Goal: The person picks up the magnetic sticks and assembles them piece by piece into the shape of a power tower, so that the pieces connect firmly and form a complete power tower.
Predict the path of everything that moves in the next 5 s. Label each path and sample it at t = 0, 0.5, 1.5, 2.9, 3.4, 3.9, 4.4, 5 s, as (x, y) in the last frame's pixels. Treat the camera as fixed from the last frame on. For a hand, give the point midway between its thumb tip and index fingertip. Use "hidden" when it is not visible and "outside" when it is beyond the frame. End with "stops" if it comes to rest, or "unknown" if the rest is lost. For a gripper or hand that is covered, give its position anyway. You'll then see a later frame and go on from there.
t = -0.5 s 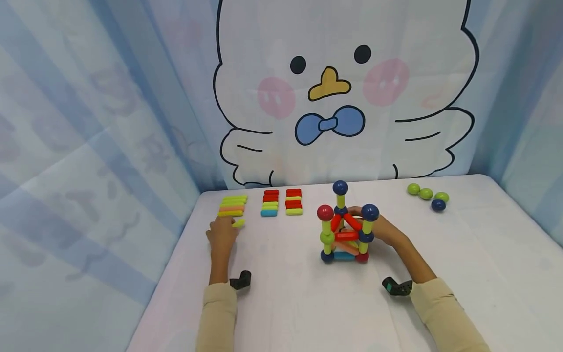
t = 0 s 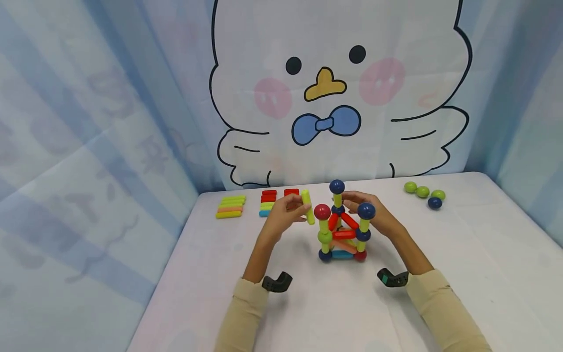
magnetic stick and ball tower: (343, 231) (343, 231) (343, 231) (363, 242) (363, 244) (353, 246) (343, 245) (343, 246)
long lime green stick: (308, 207) (327, 207) (330, 208) (362, 215) (364, 220) (356, 226) (347, 226) (348, 227)
long yellow stick: (229, 214) (229, 214) (229, 214) (231, 214) (229, 225) (280, 230) (321, 219) (329, 223)
left hand: (310, 204) (326, 208) (325, 220) (237, 216) (230, 225) (284, 226) (322, 223) (330, 223)
right hand: (343, 199) (340, 199) (337, 206) (376, 227) (378, 240) (368, 249) (359, 250) (360, 250)

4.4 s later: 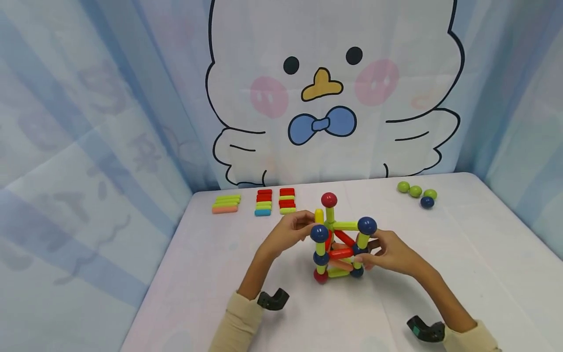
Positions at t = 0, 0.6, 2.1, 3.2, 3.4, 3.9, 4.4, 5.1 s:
magnetic stick and ball tower: (340, 244) (340, 245) (339, 244) (321, 225) stops
long yellow stick: (319, 219) (326, 222) (325, 223) (314, 207) stops
long salmon orange stick: (225, 209) (225, 209) (223, 210) (286, 244) (299, 232) (320, 226) stops
left hand: (319, 222) (327, 222) (249, 214) (289, 241) (302, 230) (319, 224) (317, 220) (308, 206)
right hand: (356, 249) (356, 249) (351, 247) (330, 233) (332, 237) stops

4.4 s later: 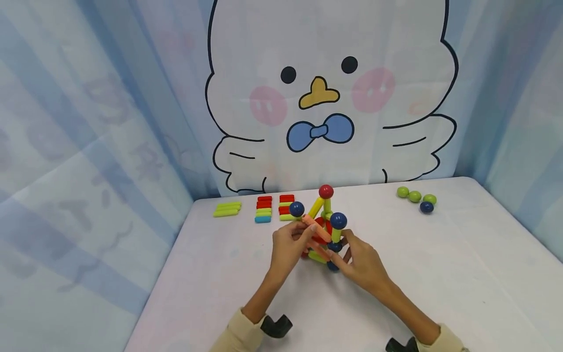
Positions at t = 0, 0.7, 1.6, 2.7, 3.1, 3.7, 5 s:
long salmon orange stick: (317, 229) (318, 228) (328, 229) stops
short light blue stick: (262, 219) (262, 219) (263, 219) (301, 196) (316, 199) stops
left hand: (315, 226) (306, 211) (265, 218) (304, 194) (316, 198) (317, 202) (291, 218)
right hand: (333, 244) (334, 244) (345, 242) stops

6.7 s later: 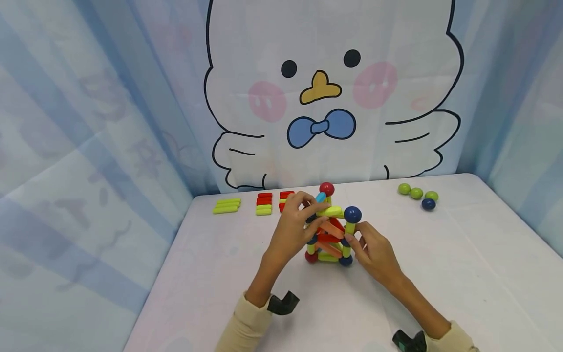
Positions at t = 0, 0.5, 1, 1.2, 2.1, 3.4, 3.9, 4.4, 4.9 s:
magnetic stick and ball tower: (329, 230) (329, 231) (329, 230) (333, 230) (334, 240) stops
short light blue stick: (319, 199) (319, 199) (319, 199) (320, 201) (325, 223) stops
short lime green stick: (331, 212) (330, 215) (329, 215) (334, 214) (347, 220) stops
short red stick: (290, 209) (290, 209) (290, 209) (290, 209) (288, 217) (332, 204) stops
left hand: (329, 213) (331, 215) (304, 196) (290, 203) (289, 219) (334, 203) (337, 206) (298, 194) (268, 214)

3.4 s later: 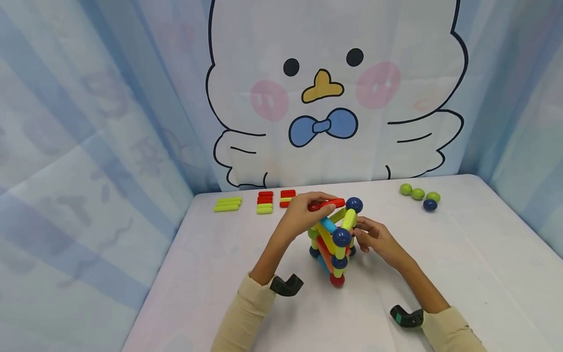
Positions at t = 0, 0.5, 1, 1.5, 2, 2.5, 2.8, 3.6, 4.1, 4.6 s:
short lime green stick: (265, 211) (265, 211) (265, 211) (265, 212) (281, 215) (305, 189) (311, 193) stops
left hand: (335, 203) (338, 206) (299, 193) (269, 212) (284, 215) (308, 191) (314, 193) (292, 200) (290, 206) (290, 215)

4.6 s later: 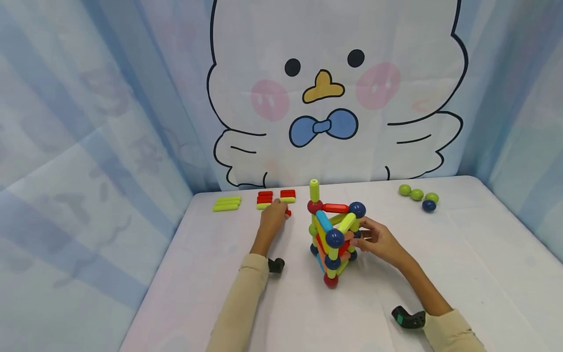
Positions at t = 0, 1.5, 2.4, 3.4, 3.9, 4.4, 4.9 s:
magnetic stick and ball tower: (334, 239) (332, 241) (333, 237) (336, 227) stops
long salmon orange stick: hidden (333, 239) (335, 239) (336, 226) stops
short light blue stick: (324, 221) hidden (316, 216) (324, 200) stops
short lime green stick: (347, 223) (334, 226) (335, 225) (336, 212) stops
short red stick: (336, 208) hidden (335, 209) (344, 199) stops
short lime green stick: (314, 191) (317, 180) (317, 186) (334, 172) stops
short red stick: (287, 212) (354, 204) (356, 202) (360, 196) stops
short lime green stick: (263, 206) (263, 206) (265, 207) (307, 190) (315, 199) stops
left hand: (290, 215) (351, 193) (267, 206) (308, 190) (316, 198) (319, 205) (320, 212)
right hand: (350, 231) (344, 238) (346, 240) (350, 233) (350, 235) (415, 199) (424, 205)

